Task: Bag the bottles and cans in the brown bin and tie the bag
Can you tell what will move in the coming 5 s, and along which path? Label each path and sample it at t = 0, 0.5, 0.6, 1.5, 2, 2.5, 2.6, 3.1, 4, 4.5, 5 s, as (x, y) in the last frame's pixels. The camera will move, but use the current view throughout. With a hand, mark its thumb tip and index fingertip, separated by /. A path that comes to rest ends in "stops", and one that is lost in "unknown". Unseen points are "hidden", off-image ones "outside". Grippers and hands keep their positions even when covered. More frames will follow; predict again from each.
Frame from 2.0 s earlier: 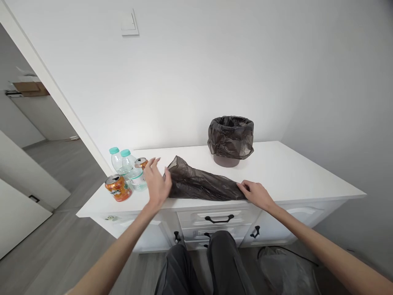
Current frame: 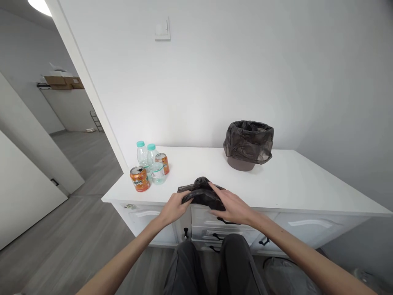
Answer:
spare black plastic bag: (201, 194) (215, 191) (216, 189) (210, 183) (238, 180) (260, 179) (260, 179) (260, 180) (260, 180) (256, 180) (269, 180)
brown plastic bin: (246, 149) (246, 149) (246, 149) (246, 149) (246, 149) (246, 149) (246, 149) (246, 149) (246, 149) (246, 149) (237, 150)
black bin liner bag: (249, 143) (249, 143) (249, 143) (249, 143) (249, 143) (249, 143) (249, 143) (249, 143) (249, 143) (249, 143) (239, 143)
left hand: (192, 200)/(198, 197) (209, 190)/(214, 179) (214, 195)/(218, 183) (194, 178)/(196, 174) (188, 175)/(189, 174) (191, 176)/(191, 177) (192, 176)/(191, 177) (191, 177)/(191, 179) stops
right hand: (210, 212)/(209, 182) (228, 188)/(230, 177) (226, 187)/(226, 171) (205, 192)/(206, 181) (229, 188)/(226, 179) (257, 190)/(252, 179) (257, 189)/(252, 178) (256, 189)/(252, 180) (256, 189)/(252, 180) (260, 182)/(254, 176) unknown

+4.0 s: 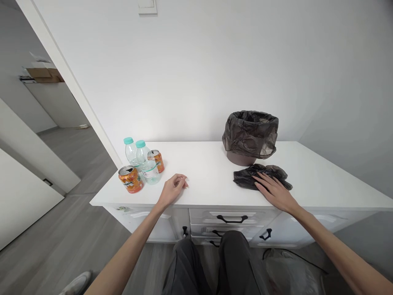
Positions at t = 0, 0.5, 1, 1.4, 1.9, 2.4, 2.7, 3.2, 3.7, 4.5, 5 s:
spare black plastic bag: (261, 177) (257, 177) (270, 178) stops
brown plastic bin: (247, 142) (247, 142) (237, 144) (228, 145) (210, 163) stops
black bin liner bag: (250, 135) (250, 135) (239, 137) (230, 138) (210, 156) (214, 156) (214, 157) (212, 156) (212, 157) (210, 153) (210, 153)
clear bottle with teal cap: (147, 163) (147, 163) (147, 163) (147, 163) (147, 163) (147, 163) (147, 163) (149, 165) (207, 104) (206, 142) (200, 141)
left hand: (186, 178)/(187, 180) (186, 178)/(187, 180) (184, 180)/(185, 182) (184, 181)/(186, 183) (184, 180)/(186, 182) (186, 179)/(186, 182) (180, 178)/(181, 175) (151, 155)/(154, 149) (205, 71)/(204, 26) (211, 130)/(208, 127) (196, 117)/(197, 119)

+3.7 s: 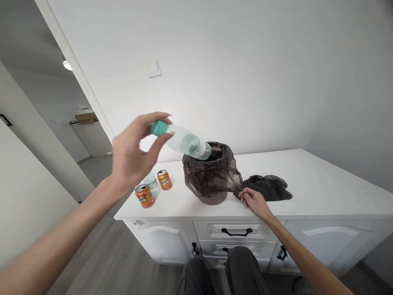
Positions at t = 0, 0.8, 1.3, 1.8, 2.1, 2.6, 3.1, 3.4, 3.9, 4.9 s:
clear bottle with teal cap: (184, 142) (200, 161) (194, 160) (194, 160) hidden hidden hidden hidden hidden hidden
clear bottle with teal cap: (152, 185) (152, 185) (152, 185) (152, 185) (152, 185) (136, 173) (193, 142) (213, 154) hidden hidden
orange soda can: (165, 179) (165, 179) (165, 179) (165, 179) (165, 179) (165, 179) (165, 179) (165, 179) (164, 180) (203, 160)
left hand: (169, 138)/(167, 119) (201, 152)/(201, 149) (188, 143)/(192, 143) (185, 142)/(194, 157) (166, 157)/(165, 155) (148, 166)/(144, 161) (189, 129)/(186, 121) (216, 151)/(215, 146) (169, 169)/(168, 165) (192, 146)/(185, 136)

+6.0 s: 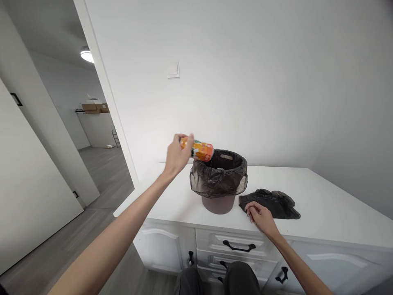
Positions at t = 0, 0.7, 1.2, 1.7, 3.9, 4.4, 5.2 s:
brown plastic bin: (219, 184) (219, 184) (206, 191) (206, 193) (203, 182) stops
black bin liner bag: (219, 175) (219, 175) (208, 183) (207, 186) (206, 158) (207, 154) (207, 132)
orange soda can: (198, 149) (216, 162) (202, 172) (202, 172) (198, 170) (201, 166) (196, 149)
left hand: (192, 134)/(188, 140) (212, 171)/(210, 167) (216, 181)/(213, 177) unknown
right hand: (250, 209)/(247, 210) (250, 208)/(246, 209) (241, 196)/(239, 196) (228, 178)/(229, 182) (231, 144)/(227, 145) (230, 138)/(225, 135) (239, 88)/(230, 87)

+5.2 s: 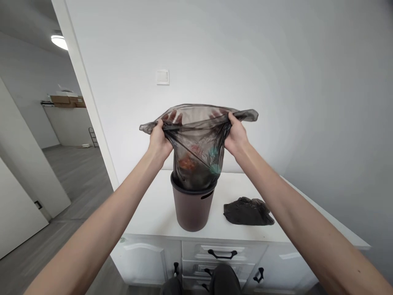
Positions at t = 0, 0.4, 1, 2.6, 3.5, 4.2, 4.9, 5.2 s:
black bin liner bag: (197, 147) (241, 157) outside outside outside outside outside (264, 213)
orange soda can: (187, 166) (209, 177) outside outside hidden hidden hidden hidden
left hand: (162, 119)/(170, 114) (164, 88)/(177, 81) (315, 239)/(283, 240) (248, 254)/(248, 252) (255, 250)/(265, 276) (232, 230)/(234, 230) (261, 239)/(261, 251) (200, 205)/(201, 183)
right hand: (228, 113)/(221, 111) (310, 53)/(324, 39) (269, 229)/(293, 254) (254, 219)/(274, 246) (281, 258)/(283, 265) (285, 269)/(281, 283) (285, 284)/(258, 265) (298, 217)/(286, 209)

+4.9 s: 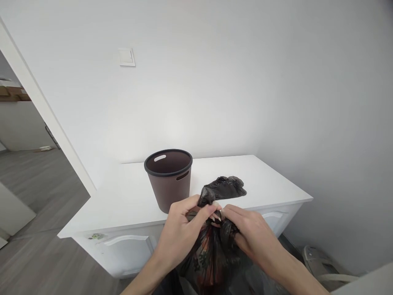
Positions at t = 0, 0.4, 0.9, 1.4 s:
brown plastic bin: (170, 179) (170, 179) (165, 173) (166, 170)
black bin liner bag: (212, 254) (227, 184) (207, 164) hidden
left hand: (215, 201)/(218, 212) (169, 187)/(168, 165) (166, 179)/(166, 172) (169, 176)/(168, 169)
right hand: (240, 235)/(219, 226) (253, 182)/(244, 177) (215, 156)/(214, 156) unknown

